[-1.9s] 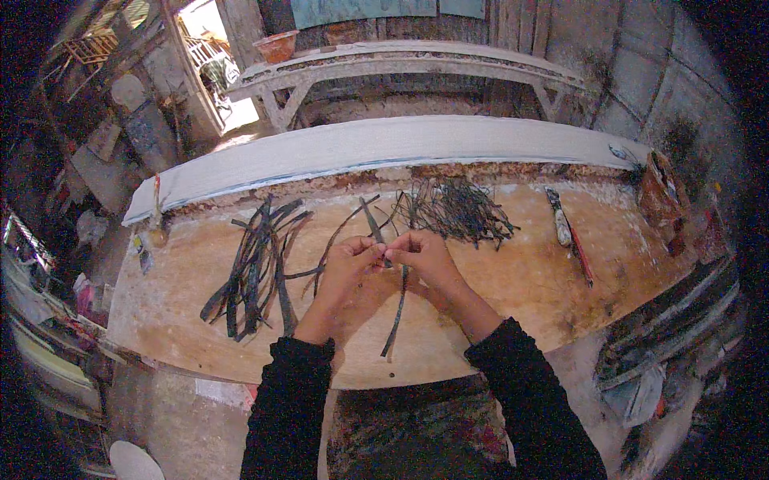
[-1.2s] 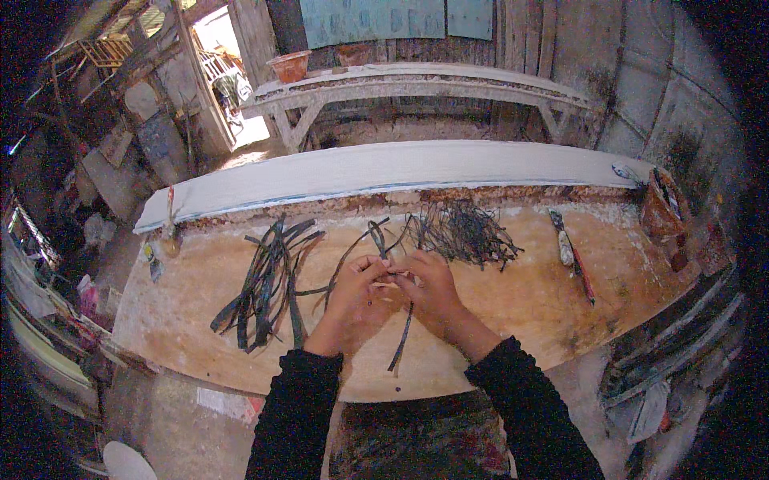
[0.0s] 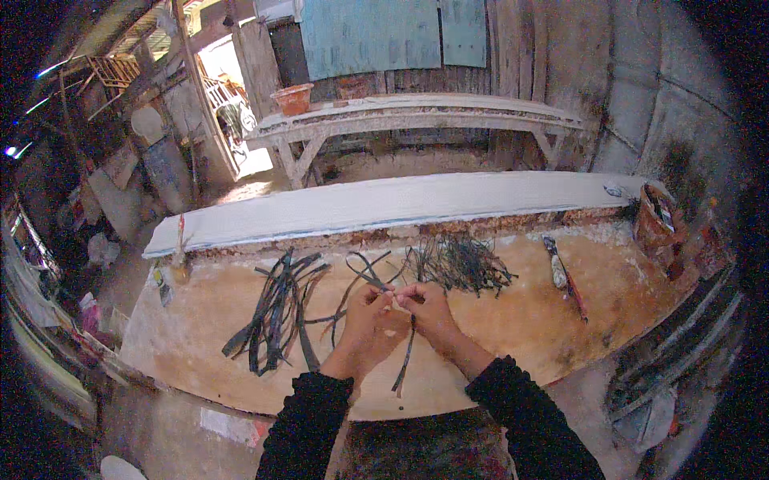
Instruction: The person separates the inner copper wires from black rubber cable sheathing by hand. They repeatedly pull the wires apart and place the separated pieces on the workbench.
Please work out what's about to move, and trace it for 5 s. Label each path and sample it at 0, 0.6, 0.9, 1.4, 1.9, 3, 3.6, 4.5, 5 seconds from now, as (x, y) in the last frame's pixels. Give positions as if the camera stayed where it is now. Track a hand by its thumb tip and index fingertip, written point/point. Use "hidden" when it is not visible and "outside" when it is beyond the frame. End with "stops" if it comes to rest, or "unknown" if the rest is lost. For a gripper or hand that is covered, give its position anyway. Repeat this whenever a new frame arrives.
short black rubber cable strip: (380, 282) (379, 282) (385, 272) (402, 277) (406, 276) (403, 285) stops
left hand: (386, 293)/(386, 296) (393, 295)/(390, 296) (398, 286)/(390, 287) (400, 294)/(396, 291) (403, 290)/(399, 288) stops
right hand: (399, 302)/(399, 300) (404, 298)/(398, 291) (403, 293)/(401, 293) (408, 291)/(406, 293) (409, 291)/(410, 291) (410, 298)/(409, 291) (410, 295)/(410, 293) (412, 290)/(414, 287) (412, 290)/(413, 287)

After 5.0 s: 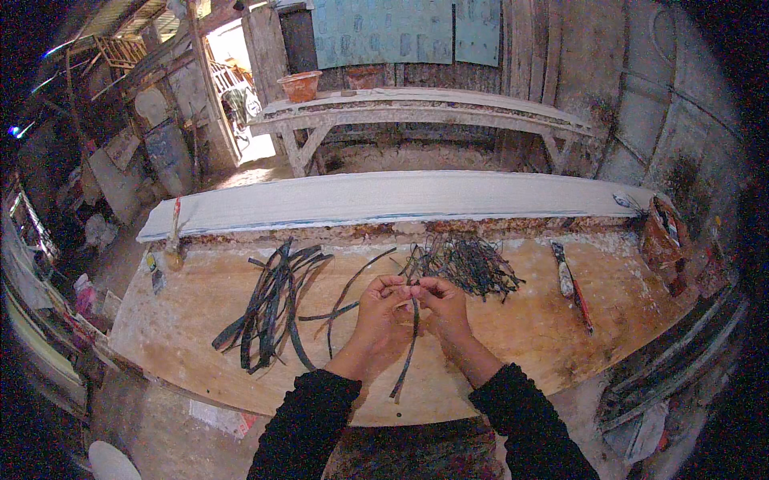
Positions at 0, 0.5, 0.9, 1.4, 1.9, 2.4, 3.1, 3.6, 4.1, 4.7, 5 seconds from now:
right hand: (413, 290)/(414, 287) (408, 310)/(406, 302) (407, 298)/(411, 297) (409, 309)/(403, 299) (413, 295)/(413, 290) (415, 289)/(418, 291) (412, 294)/(410, 289) (409, 293)/(408, 294) (412, 292)/(408, 293) (413, 290)/(415, 290) (412, 294)/(416, 292)

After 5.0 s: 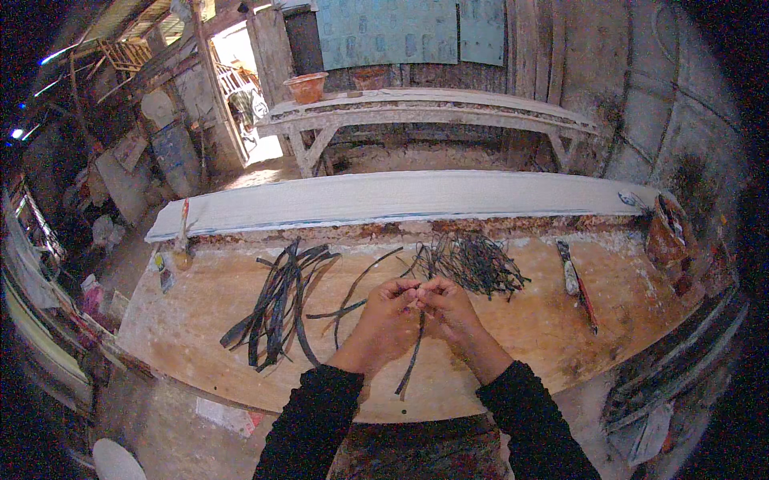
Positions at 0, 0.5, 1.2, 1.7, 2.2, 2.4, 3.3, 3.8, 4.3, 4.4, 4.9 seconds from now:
left hand: (416, 291)/(418, 286) (412, 292)/(415, 290) (409, 292)/(412, 292) (412, 291)/(411, 287) (402, 285)/(400, 280) (405, 286)/(406, 277) (398, 292)/(401, 289) (407, 288)/(403, 276) (408, 285)/(405, 284) (412, 287)/(410, 281) (418, 294)/(419, 282)
right hand: (419, 292)/(424, 290) (415, 293)/(414, 287) (413, 296)/(411, 287) (415, 294)/(416, 290) (416, 294)/(417, 288) (420, 290)/(425, 279) (412, 298)/(424, 296) (423, 286)/(429, 282) (409, 297)/(414, 293) (410, 297)/(414, 295) (431, 279)/(428, 272)

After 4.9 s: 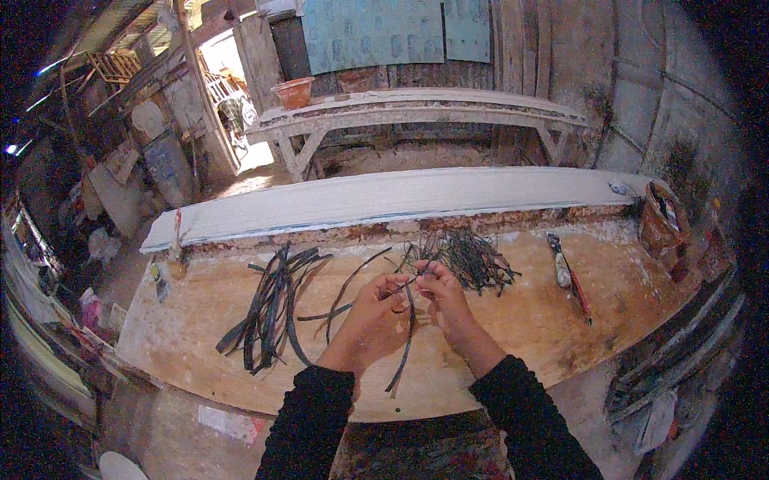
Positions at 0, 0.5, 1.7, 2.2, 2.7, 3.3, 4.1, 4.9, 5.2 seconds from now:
short black rubber cable strip: (408, 280) (399, 272) (399, 280) (385, 296) (407, 290) (397, 286) (402, 290) (409, 287) (394, 289)
left hand: (407, 293)/(408, 280) (387, 281)/(380, 289) (380, 280)/(375, 288) (377, 278)/(370, 279) (401, 293)/(397, 294) (382, 278)/(376, 282) (392, 285)/(387, 285) (392, 287)/(388, 292) (375, 275)/(372, 281)
right hand: (421, 277)/(418, 270) (430, 272)/(420, 260) (422, 275)/(421, 273) (394, 314)/(390, 310) (416, 286)/(419, 286) (420, 280)/(419, 284) (410, 292)/(413, 287) (428, 274)/(429, 270) (416, 283)/(421, 286)

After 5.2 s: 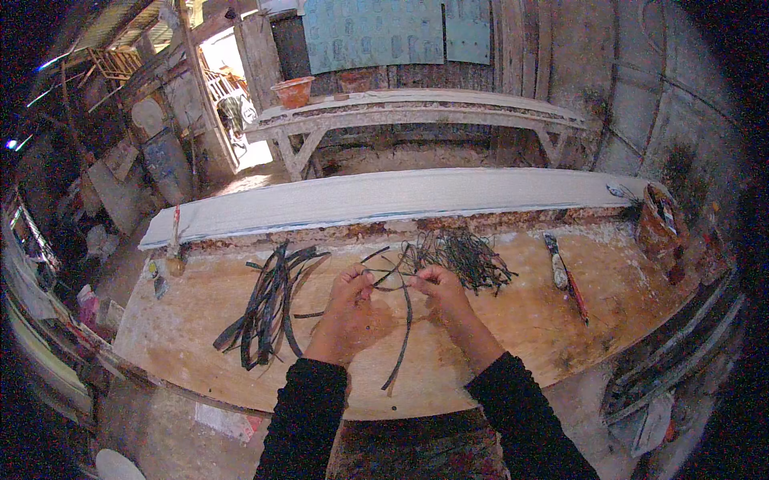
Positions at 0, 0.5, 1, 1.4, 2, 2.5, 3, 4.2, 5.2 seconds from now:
short black rubber cable strip: (390, 288) (386, 297) (391, 300) (396, 301) (393, 302) (396, 302) (397, 303) (414, 298) (420, 297)
left hand: (372, 273)/(368, 279) (377, 278)/(374, 280) (382, 283)/(378, 283) (389, 282)/(384, 286) (385, 284)/(381, 285) (389, 284)/(385, 285) (391, 284)/(389, 286) (402, 298)/(400, 299) (404, 298)/(400, 301)
right hand: (412, 282)/(417, 285) (396, 315)/(399, 310) (395, 301)/(410, 294) (396, 298)/(413, 295) (398, 296)/(412, 292) (401, 292)/(416, 290) (402, 291)/(414, 289) (414, 280)/(416, 277) (420, 275)/(422, 274)

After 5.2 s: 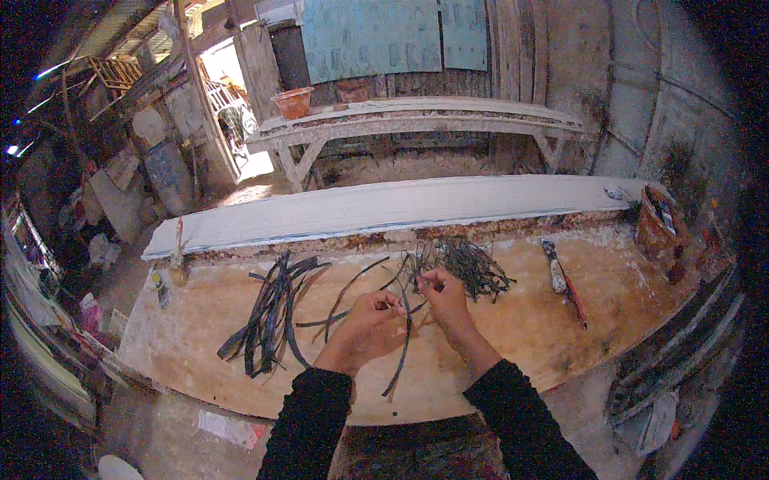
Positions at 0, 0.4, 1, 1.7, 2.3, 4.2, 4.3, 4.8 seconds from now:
short black rubber cable strip: (417, 306) (413, 311) (423, 309) (366, 306) (414, 309) (420, 295) (418, 291) (372, 308)
left hand: (401, 307)/(397, 310) (401, 307)/(399, 310) (416, 329)/(409, 329) (363, 283)/(360, 286) (402, 309)/(400, 309) (407, 316)/(404, 314) (394, 301)/(391, 300) (361, 281)/(360, 284)
right hand: (416, 285)/(419, 283) (414, 290)/(415, 288) (422, 282)/(422, 277) (383, 329)/(380, 324) (416, 286)/(416, 280) (429, 276)/(432, 272) (434, 276)/(437, 273) (384, 336)/(380, 331)

